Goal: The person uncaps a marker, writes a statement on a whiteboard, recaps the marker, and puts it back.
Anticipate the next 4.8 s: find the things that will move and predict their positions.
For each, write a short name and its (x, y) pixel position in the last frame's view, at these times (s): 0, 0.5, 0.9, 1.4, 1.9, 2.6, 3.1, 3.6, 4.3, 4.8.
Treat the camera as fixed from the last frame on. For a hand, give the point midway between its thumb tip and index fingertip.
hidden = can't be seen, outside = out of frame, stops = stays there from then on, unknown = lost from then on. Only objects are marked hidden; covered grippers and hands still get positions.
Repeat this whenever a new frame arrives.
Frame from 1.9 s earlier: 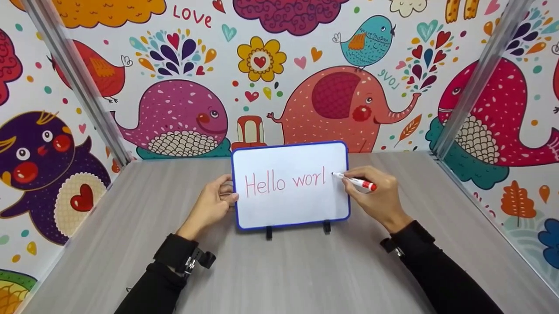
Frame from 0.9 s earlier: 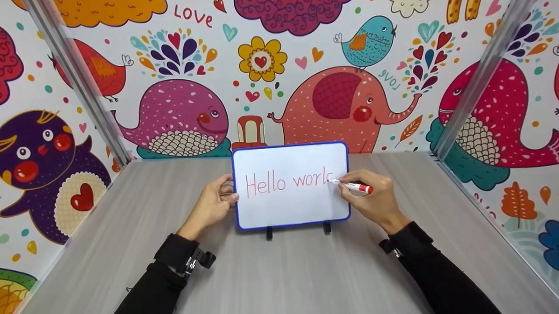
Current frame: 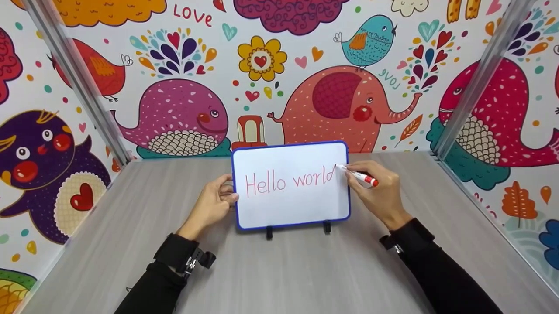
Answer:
right hand: (347, 176) (346, 179) (344, 185) (344, 187) (351, 181) (353, 180) (354, 176) (354, 177) (353, 182) (353, 184)

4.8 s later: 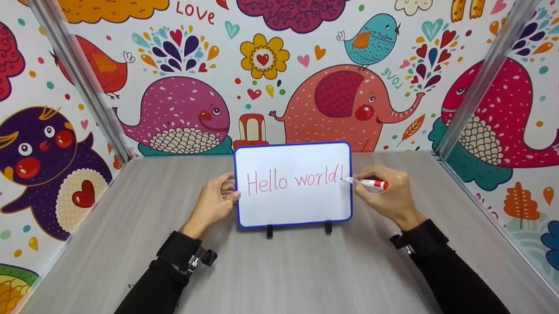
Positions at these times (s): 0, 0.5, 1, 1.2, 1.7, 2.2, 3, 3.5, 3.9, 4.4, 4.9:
white marker with red end: (367, 182) (365, 183) (365, 183) (365, 183) (366, 180) (364, 180) (363, 179) (361, 180) (358, 182) (359, 184) (351, 187)
red marker cap: hidden hidden hidden hidden hidden hidden (199, 222) (201, 222) (203, 219) (206, 208) (211, 199)
left hand: (238, 188) (238, 189) (238, 189) (238, 189) (237, 189) (232, 195) (208, 215) (204, 223) (203, 225) (206, 215) (214, 206)
right hand: (355, 183) (354, 185) (353, 185) (354, 185) (354, 180) (352, 180) (350, 180) (349, 182) (346, 185) (346, 186) (339, 190)

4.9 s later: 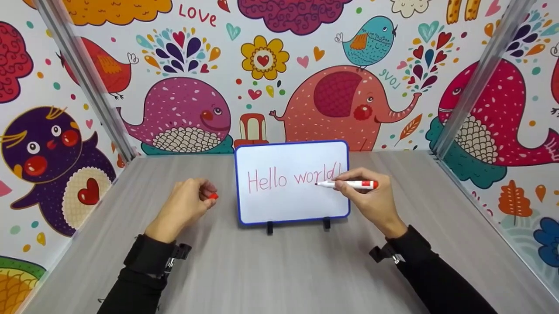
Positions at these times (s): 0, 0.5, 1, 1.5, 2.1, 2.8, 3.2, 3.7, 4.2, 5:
white marker with red end: (348, 184) (340, 188) (334, 190) (327, 192) (320, 196) (316, 202) (315, 204) (316, 203) (316, 206) (317, 209)
red marker cap: (213, 196) (233, 193) (250, 193) (264, 196) (276, 203) (280, 208) (282, 210) (283, 210) stops
left hand: (215, 202) (235, 199) (255, 200) (270, 202) (282, 209) (286, 214) (288, 216) stops
right hand: (337, 187) (329, 191) (322, 194) (316, 196) (309, 201) (304, 207) (302, 209) (303, 209) (305, 211) (306, 217)

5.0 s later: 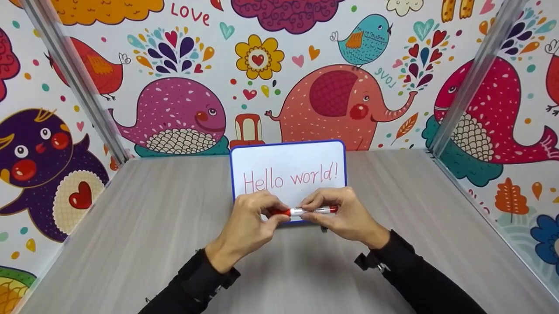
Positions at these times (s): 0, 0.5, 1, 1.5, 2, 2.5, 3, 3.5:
white marker with red end: (314, 210) (314, 211) (314, 212) (313, 213) (313, 215) (314, 218) (314, 222) hidden

